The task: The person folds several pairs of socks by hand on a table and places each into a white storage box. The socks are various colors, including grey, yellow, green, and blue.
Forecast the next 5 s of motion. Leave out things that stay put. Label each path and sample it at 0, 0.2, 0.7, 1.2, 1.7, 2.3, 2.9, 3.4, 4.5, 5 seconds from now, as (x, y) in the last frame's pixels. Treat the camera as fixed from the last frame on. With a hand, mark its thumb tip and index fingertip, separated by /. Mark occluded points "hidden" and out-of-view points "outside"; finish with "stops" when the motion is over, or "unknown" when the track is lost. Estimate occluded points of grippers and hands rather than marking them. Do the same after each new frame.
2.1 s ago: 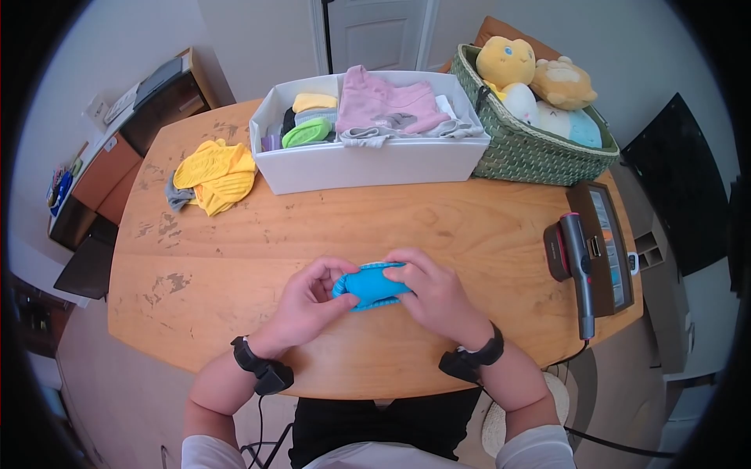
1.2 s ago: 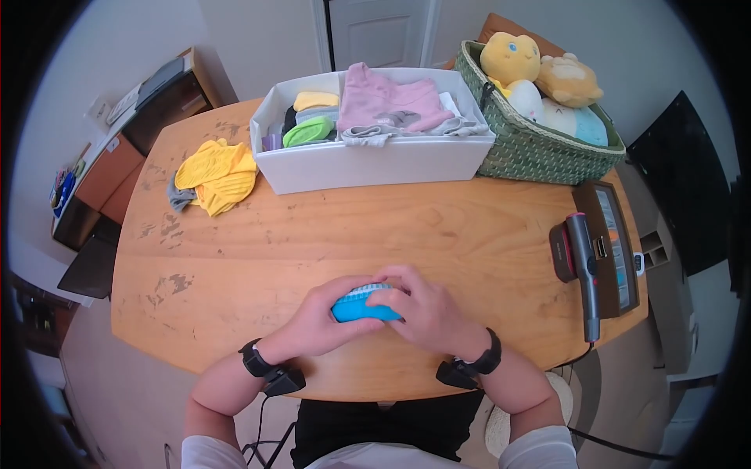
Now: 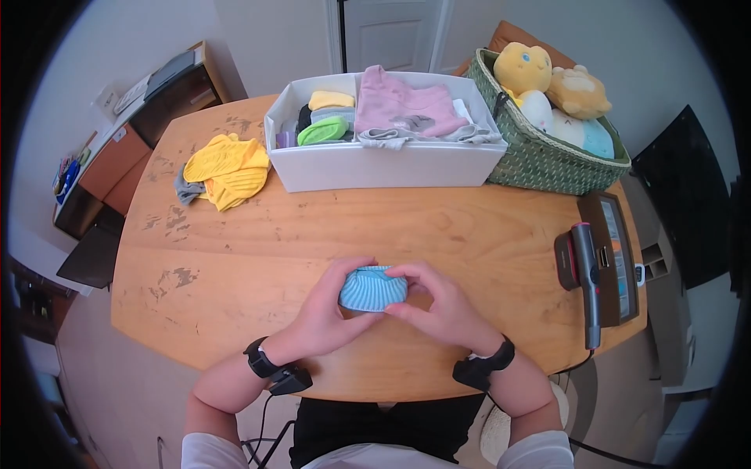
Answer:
rolled blue striped socks: (372, 290) (373, 286) (378, 278) (383, 289) (338, 228) (327, 125) (320, 129) stops
yellow NEOBIO sock: (217, 158) (217, 158) (217, 158) (217, 158) (217, 158) (217, 158) (217, 158) (222, 157) (379, 265) (378, 257)
small yellow sock with pale cuff: hidden hidden hidden hidden hidden hidden hidden (237, 181) (393, 286) (394, 310)
left hand: (377, 311)/(372, 260) (378, 311)/(370, 263) (371, 291)/(370, 259) (380, 305)/(378, 282) (342, 246)/(340, 232) (307, 143)/(315, 112) (249, 173)/(226, 148) (210, 151)/(210, 159) (351, 232)/(380, 235) (353, 237)/(355, 225)
right hand: (392, 307)/(389, 274) (396, 302)/(391, 269) (400, 294)/(393, 262) (394, 310)/(393, 272) (406, 273)/(406, 246) (407, 279)/(402, 263) (406, 280)/(401, 267) (408, 280)/(401, 270) (406, 273)/(407, 241) (410, 286)/(412, 279)

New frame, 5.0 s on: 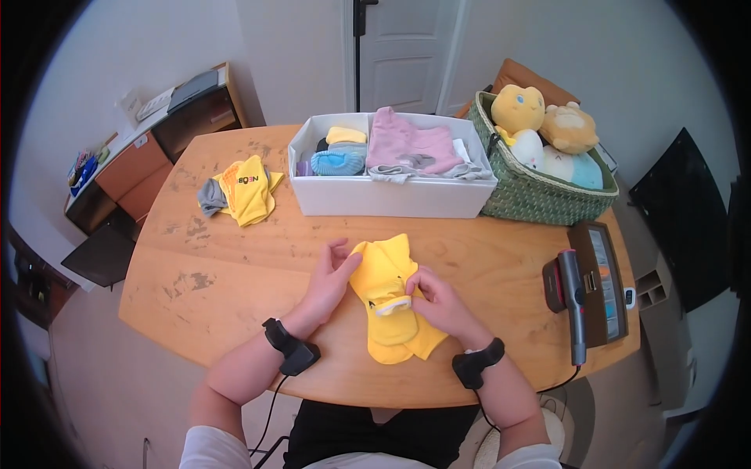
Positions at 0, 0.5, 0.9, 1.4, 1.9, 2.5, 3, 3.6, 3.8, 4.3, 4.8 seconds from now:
yellow NEOBIO sock: (380, 276) (390, 294) (389, 293) (386, 292) (339, 271) (368, 276) (383, 293) (400, 296) (391, 305) (351, 272) (338, 273)
yellow NEOBIO sock: (388, 353) (390, 350) (390, 346) (362, 344) (398, 276) (380, 253) (380, 253) (380, 253) (380, 253) (380, 253) (403, 277)
small yellow sock with pale cuff: (392, 320) (329, 235) (254, 184) stops
left hand: (360, 256)/(362, 247) (304, 222)/(306, 218) (262, 210)/(250, 197) (347, 263)/(340, 264) (299, 224)/(309, 228) (354, 281)/(375, 266) (362, 323)/(399, 316) (374, 313)/(386, 279) (368, 317)/(375, 298) (318, 240)/(310, 224) (342, 271)/(336, 252)
right hand: (407, 301)/(409, 294) (402, 297)/(402, 281) (404, 298)/(402, 275) (402, 288)/(402, 267) (432, 273)/(435, 254) (372, 325)/(384, 283) (385, 318)/(390, 285) (428, 296)/(416, 268) (434, 282)/(426, 256) (406, 297)/(408, 269) (435, 270)/(446, 261)

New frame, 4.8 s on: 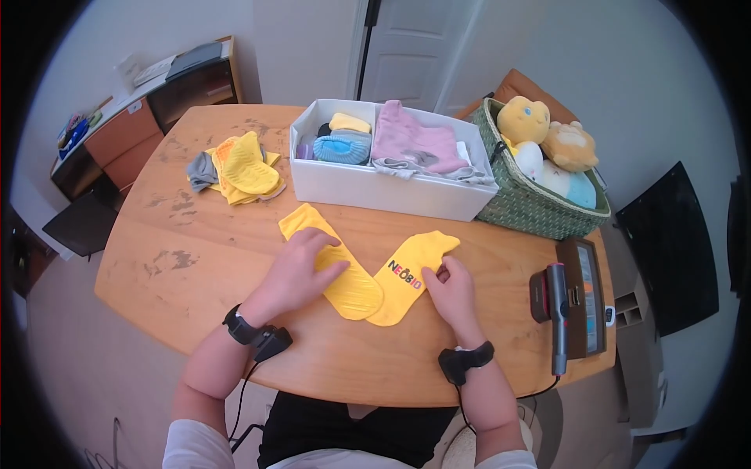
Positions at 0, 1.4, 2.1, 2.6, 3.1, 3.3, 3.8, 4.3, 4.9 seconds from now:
yellow NEOBIO sock: (333, 264) (354, 233) stops
yellow NEOBIO sock: (407, 276) (389, 307) (357, 292) (351, 299) (352, 290) (353, 290) (353, 287) (350, 281) (342, 297)
left hand: (337, 262)/(331, 242) (370, 294)/(371, 283) (339, 235)/(347, 233) (347, 261)/(355, 252) (342, 240)/(356, 241) (337, 235)/(354, 244) (353, 268)/(360, 255) (340, 250)/(340, 231) (355, 307)/(343, 300)
right hand: (428, 270)/(439, 262) (405, 291)/(404, 279) (384, 327)/(373, 304) (380, 338)/(371, 320) (379, 340)/(369, 319) (380, 340)/(369, 317) (382, 312)/(388, 276) (379, 320)/(377, 290) (383, 321)/(380, 286)

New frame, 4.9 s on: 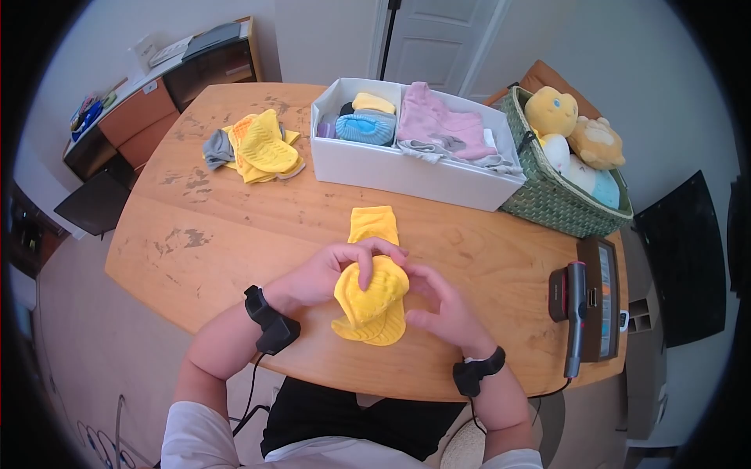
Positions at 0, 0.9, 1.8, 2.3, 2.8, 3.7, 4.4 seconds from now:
yellow NEOBIO sock: (373, 225) (373, 225) (373, 225) (373, 225) (373, 225) (378, 222) (385, 198)
yellow NEOBIO sock: (371, 293) (374, 272) (374, 290) (373, 285) (373, 286) (373, 294) (382, 249)
left hand: (374, 295)/(362, 287) (361, 228)/(364, 223) (367, 253)/(366, 234) (367, 247)/(366, 222) (366, 245)/(366, 221) (379, 277)/(379, 274) (377, 282)/(379, 276)
right hand: (401, 311)/(401, 274) (401, 308)/(405, 270) (398, 332)/(395, 327) (397, 328)/(396, 321) (398, 329)/(396, 320) (393, 344)/(389, 335) (390, 314)/(388, 306)

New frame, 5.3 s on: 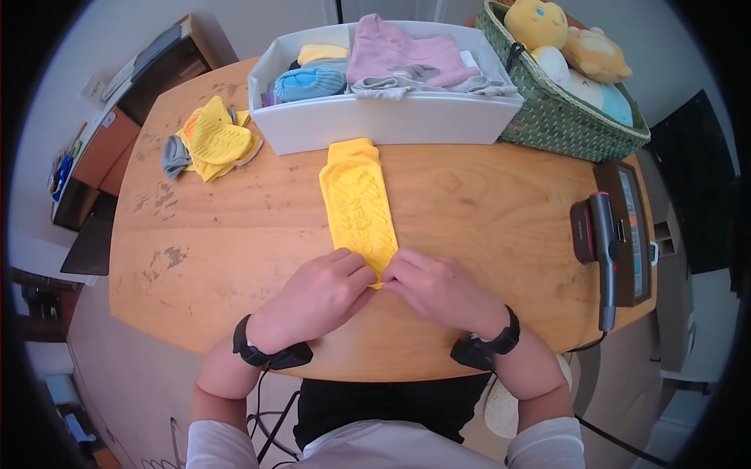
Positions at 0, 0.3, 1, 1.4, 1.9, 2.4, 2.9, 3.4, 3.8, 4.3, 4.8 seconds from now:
yellow NEOBIO sock: (353, 151) (350, 152) (356, 153) (357, 155) (364, 162) (364, 162) (368, 164) (370, 164) (367, 164) (369, 172) (369, 172)
yellow NEOBIO sock: (360, 219) (359, 219) (366, 217) (366, 220) (369, 229) stops

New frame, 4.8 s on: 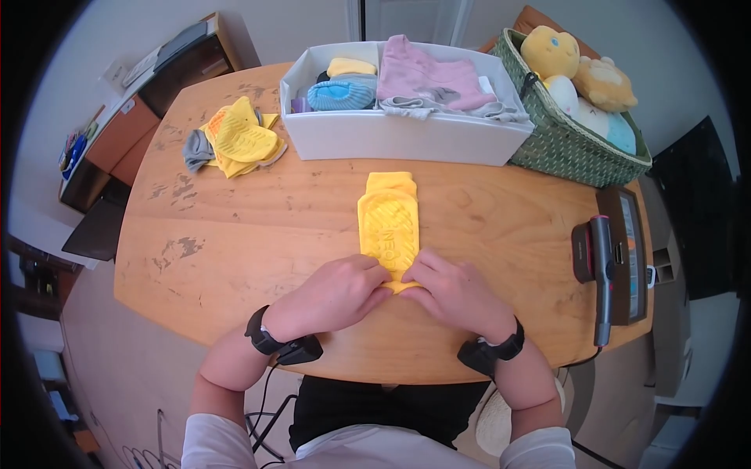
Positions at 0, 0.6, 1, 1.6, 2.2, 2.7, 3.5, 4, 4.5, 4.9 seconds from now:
yellow NEOBIO sock: (391, 183) (395, 189) (406, 194) (409, 208) (415, 212) (407, 250) (397, 268) (390, 286) (396, 285) (401, 275)
yellow NEOBIO sock: (390, 239) (391, 242) (400, 244) (402, 250) (405, 249) (406, 241) hidden hidden hidden hidden
left hand: (388, 296)/(381, 285) (381, 288)/(380, 276) (387, 289)/(386, 272) (391, 292)/(392, 273) (387, 285)/(391, 265) (394, 283)/(391, 261) (387, 288)/(384, 267) (383, 266)/(379, 258) (388, 269)/(381, 265) (392, 259)/(387, 259)
right hand: (408, 294)/(412, 281) (409, 291)/(412, 276) (412, 287)/(418, 273) (411, 291)/(413, 276) (409, 286)/(415, 267) (411, 285)/(414, 268) (408, 293)/(409, 268) (403, 307)/(402, 281) (406, 296)/(410, 274) (409, 286)/(414, 263)

